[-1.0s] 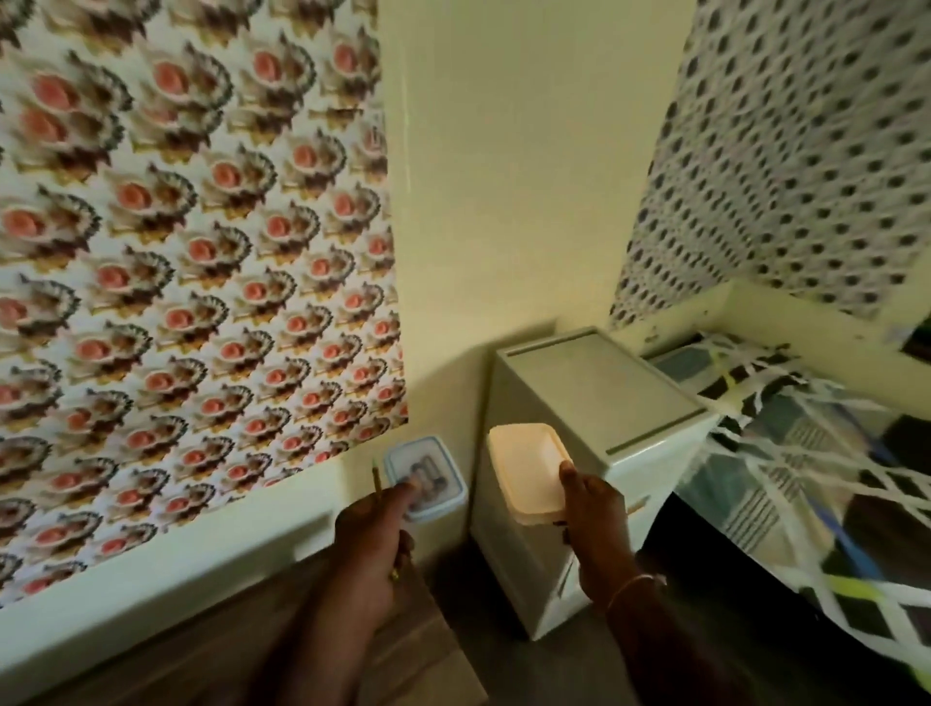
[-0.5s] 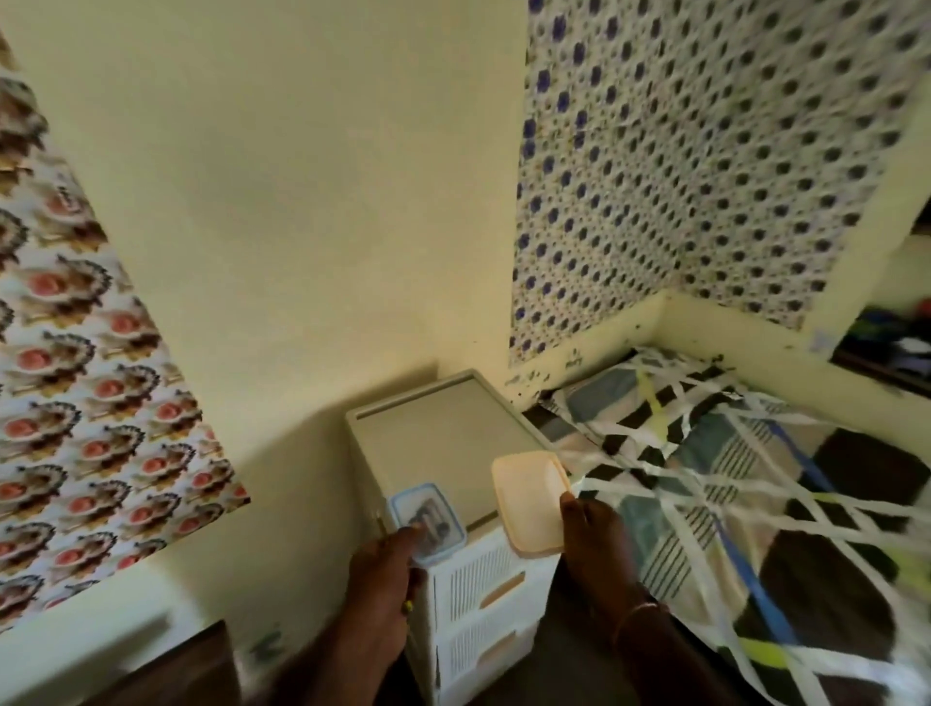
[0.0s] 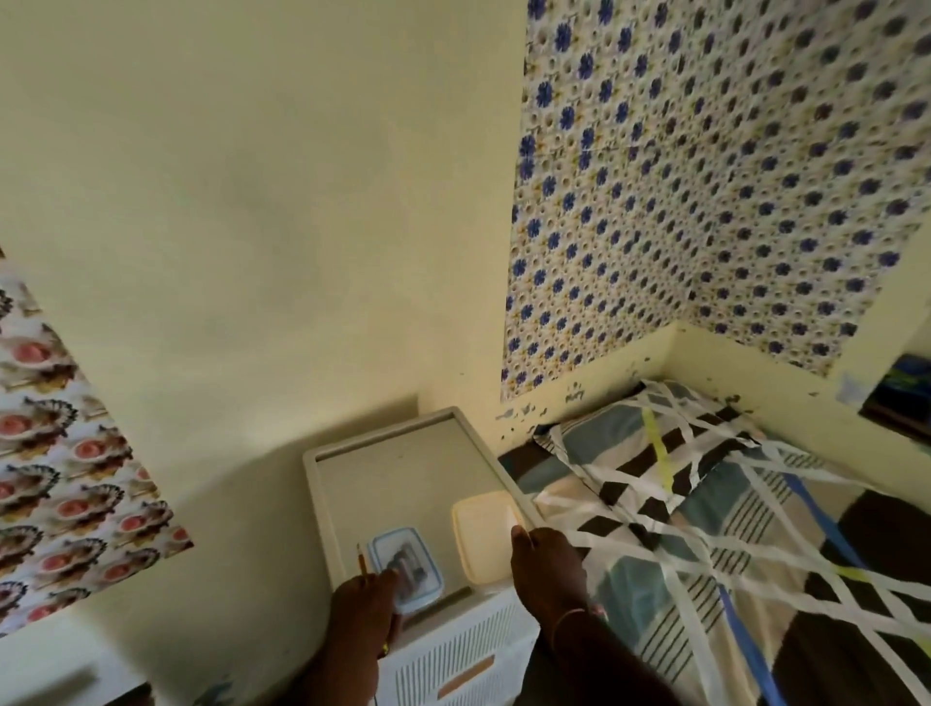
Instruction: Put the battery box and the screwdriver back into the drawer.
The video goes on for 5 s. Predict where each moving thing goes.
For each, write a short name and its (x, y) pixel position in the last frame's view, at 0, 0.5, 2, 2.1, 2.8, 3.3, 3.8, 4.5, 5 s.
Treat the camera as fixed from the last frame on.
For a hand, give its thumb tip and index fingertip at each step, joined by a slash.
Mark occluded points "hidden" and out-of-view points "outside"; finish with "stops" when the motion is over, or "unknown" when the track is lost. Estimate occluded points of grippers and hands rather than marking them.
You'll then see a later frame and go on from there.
small blue battery box: (406, 568) (410, 539) stops
peach-lidded plastic container: (490, 537) (469, 512) stops
yellow screwdriver: (362, 563) (377, 533) (391, 572) stops
white ribbed top drawer flap with orange handle: (460, 655) (460, 655) (460, 655) (460, 655) (460, 655) (472, 658) outside (495, 652) (480, 625)
left hand: (398, 571)/(402, 604) (398, 546)/(404, 562) (441, 686)/(435, 689) outside outside outside outside outside/(485, 675) (466, 640)/(440, 630)
right hand: (516, 523)/(516, 547) (489, 496)/(500, 510) (528, 663)/(524, 645) (529, 693)/(521, 666) outside/(505, 705) outside outside outside/(532, 691) (500, 634)/(505, 582)

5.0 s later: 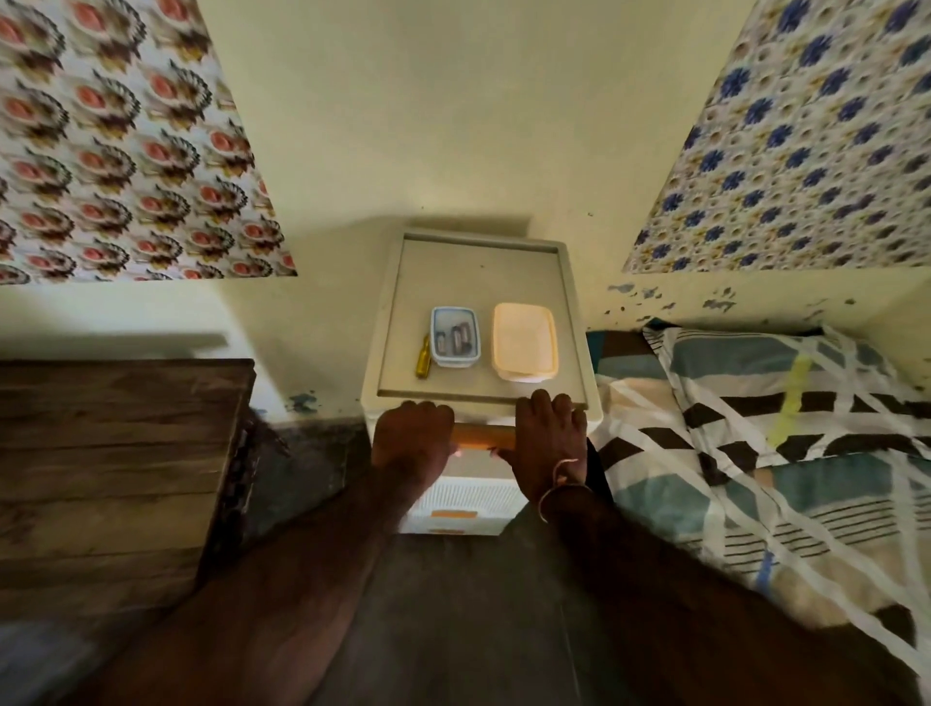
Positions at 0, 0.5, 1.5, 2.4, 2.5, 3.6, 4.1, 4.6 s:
small blue battery box: (455, 335) (455, 335) (457, 333) (420, 549) (419, 554) (450, 451) (455, 458) hidden
peach-lidded plastic container: (524, 341) (524, 341) (521, 339) (487, 550) (484, 553) (495, 455) (492, 462) hidden
yellow screwdriver: (423, 355) (423, 355) (415, 299) (380, 543) (386, 543) hidden hidden hidden
left hand: (462, 438)/(445, 419) (424, 372)/(409, 360) (435, 326)/(407, 332) (398, 550)/(401, 551) (400, 555)/(401, 556) (421, 460)/(414, 451) (434, 461)/(445, 455) (478, 473)/(482, 453)
right hand: (498, 452)/(523, 415) (535, 368)/(559, 374) (538, 355)/(545, 365) (518, 572)/(515, 582) (513, 574)/(509, 584) (512, 469)/(524, 458) (495, 482)/(494, 468) (490, 474)/(486, 439)

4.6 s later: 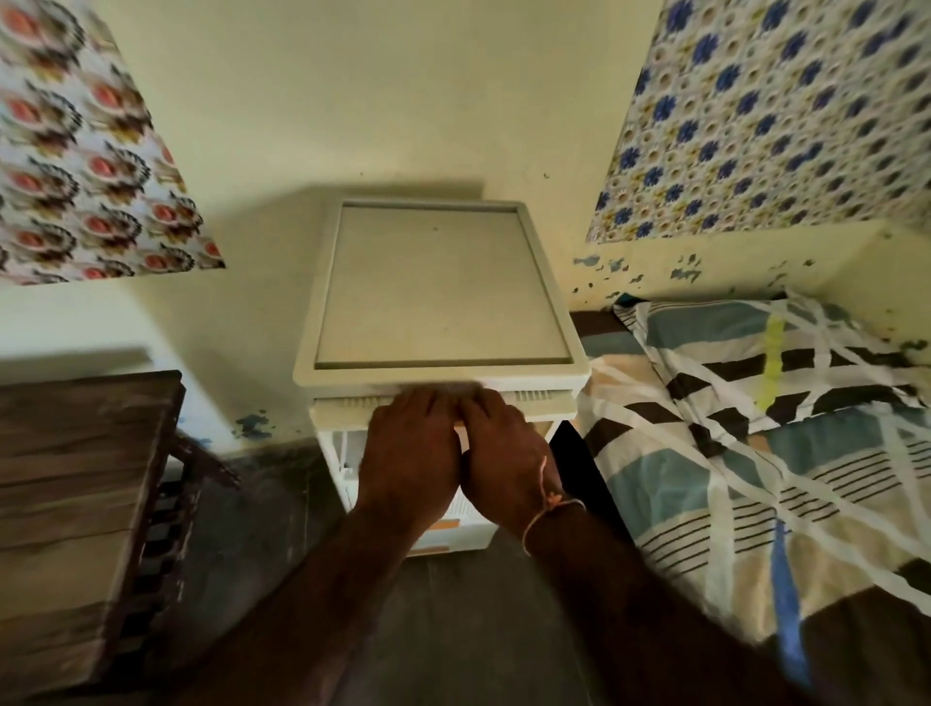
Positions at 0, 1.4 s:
white ribbed top drawer flap with orange handle: (448, 408) (444, 432)
left hand: (448, 450)/(450, 425) (435, 524)/(435, 476)
right hand: (462, 448)/(454, 406) (465, 523)/(460, 473)

